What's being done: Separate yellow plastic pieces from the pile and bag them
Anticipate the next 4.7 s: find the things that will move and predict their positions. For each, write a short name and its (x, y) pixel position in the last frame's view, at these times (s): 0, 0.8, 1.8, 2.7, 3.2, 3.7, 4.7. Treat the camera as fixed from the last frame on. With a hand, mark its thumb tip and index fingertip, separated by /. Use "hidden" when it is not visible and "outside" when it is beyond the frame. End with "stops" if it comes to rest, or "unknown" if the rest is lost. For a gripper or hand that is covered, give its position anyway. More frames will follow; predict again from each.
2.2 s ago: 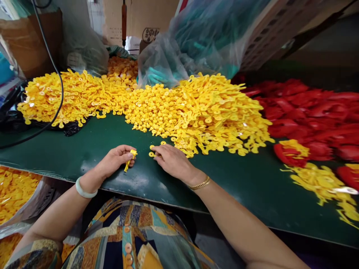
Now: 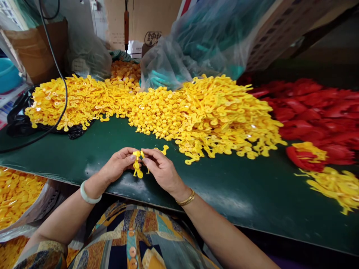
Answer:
yellow plastic link: (145, 161) (145, 162) (146, 166) (142, 168) (142, 168) stops
left hand: (136, 156)/(139, 154) (138, 158)/(139, 155) (137, 161)/(140, 159) (134, 163)/(137, 158) (133, 162)/(137, 158) (134, 163)/(136, 160) (136, 166)/(140, 162)
right hand: (145, 158)/(140, 151) (144, 160)/(140, 153) (145, 162)/(143, 155) (142, 164)/(138, 158) (142, 165)/(137, 157) (140, 165)/(136, 159) (140, 170)/(135, 156)

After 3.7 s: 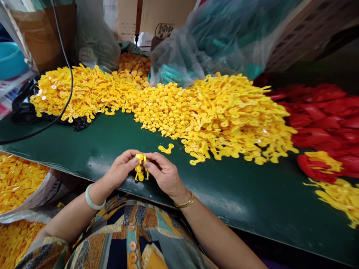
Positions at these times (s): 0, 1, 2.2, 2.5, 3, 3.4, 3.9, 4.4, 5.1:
yellow plastic link with barrel: (139, 167) (141, 166) (141, 170) (139, 166) (128, 172) hidden hidden hidden hidden
yellow plastic link: (146, 165) (144, 166) (143, 172) (141, 169) (131, 173) hidden hidden hidden hidden
yellow plastic link: (167, 149) (167, 149) (167, 149) (167, 149) (167, 149) (163, 148) (151, 160) (152, 164) (160, 147)
left hand: (139, 159)/(141, 156) (141, 163)/(145, 159) (143, 162)/(143, 159) (139, 159)/(141, 155) (129, 162)/(131, 160) unknown
right hand: (146, 162)/(141, 155) (145, 167)/(140, 152) (147, 167)/(138, 160) (144, 162)/(137, 156) (160, 155)/(154, 152) (165, 148)/(168, 152) (156, 158)/(157, 161) (159, 161)/(151, 158) (161, 142)/(160, 142)

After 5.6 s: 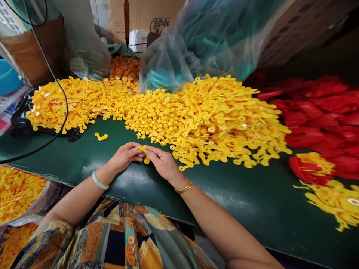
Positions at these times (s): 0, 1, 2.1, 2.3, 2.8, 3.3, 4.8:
yellow plastic link: (145, 154) (143, 155) (144, 156) (144, 156) (143, 157) (140, 154) (143, 164)
small yellow plastic barrel: (141, 148) (139, 150) (139, 150) (140, 150) (140, 151) (139, 150) (139, 157)
left hand: (141, 148)/(141, 148) (140, 151)/(141, 148) (139, 150)/(141, 147) (139, 150)/(141, 147) (141, 153)/(143, 150) (139, 152)/(141, 149) (110, 141)/(113, 134)
right hand: (147, 151)/(142, 147) (145, 154)/(141, 149) (145, 154)/(141, 149) (146, 154)/(141, 149) (144, 155)/(139, 150) (142, 157)/(138, 147) (139, 157)/(137, 156)

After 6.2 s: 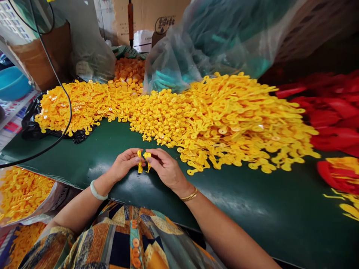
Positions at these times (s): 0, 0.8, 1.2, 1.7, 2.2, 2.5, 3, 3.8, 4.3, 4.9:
yellow plastic link: (149, 161) (146, 163) (146, 164) (135, 174) hidden hidden hidden hidden hidden hidden
yellow plastic link: (140, 161) (141, 166) (142, 164) (130, 175) hidden hidden hidden hidden hidden hidden
small yellow plastic barrel: (146, 155) (145, 157) (145, 157) (134, 167) hidden hidden hidden hidden hidden hidden
yellow plastic link: hidden hidden hidden hidden (187, 173) (188, 174) (177, 165) (156, 159) (155, 163) (156, 157)
yellow plastic link: hidden hidden hidden hidden hidden hidden hidden (115, 145) (118, 145) (144, 162)
left hand: (140, 158)/(142, 152) (143, 162)/(146, 156) (141, 163)/(147, 156) (128, 171)/(133, 165) (68, 182)/(69, 180) (110, 130)/(114, 124) (115, 129)/(120, 122) (116, 147)/(116, 145) (122, 149)/(120, 140) (143, 168)/(147, 161)
right hand: (149, 157)/(145, 151) (147, 161)/(143, 154) (146, 160)/(143, 157) (142, 165)/(137, 162) (178, 154)/(182, 155) (179, 154)/(181, 158) (183, 162)/(175, 160) (159, 161)/(160, 162) (157, 163)/(157, 166) (156, 158)/(155, 154)

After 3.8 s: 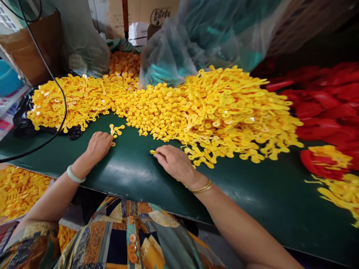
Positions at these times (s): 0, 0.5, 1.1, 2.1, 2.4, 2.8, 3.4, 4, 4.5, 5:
yellow plastic link: (112, 140) (115, 140) (140, 155) (144, 158) (144, 154) (138, 157) hidden hidden (135, 158) (135, 158)
left hand: (113, 142)/(113, 140) (119, 144)/(117, 135) (140, 161)/(144, 154) (142, 157)/(141, 156) (145, 158)/(146, 156) (140, 153)/(142, 147) (144, 132)/(142, 130) (140, 142)/(143, 140) (147, 146)/(145, 145) (145, 145)/(145, 146)
right hand: (156, 154)/(157, 156) (154, 157)/(154, 159) (153, 152)/(152, 147) (147, 152)/(147, 148) (148, 151)/(147, 144) (147, 153)/(145, 146) (152, 145)/(150, 141) (151, 147)/(149, 141) (149, 150)/(146, 145) (150, 150)/(147, 143)

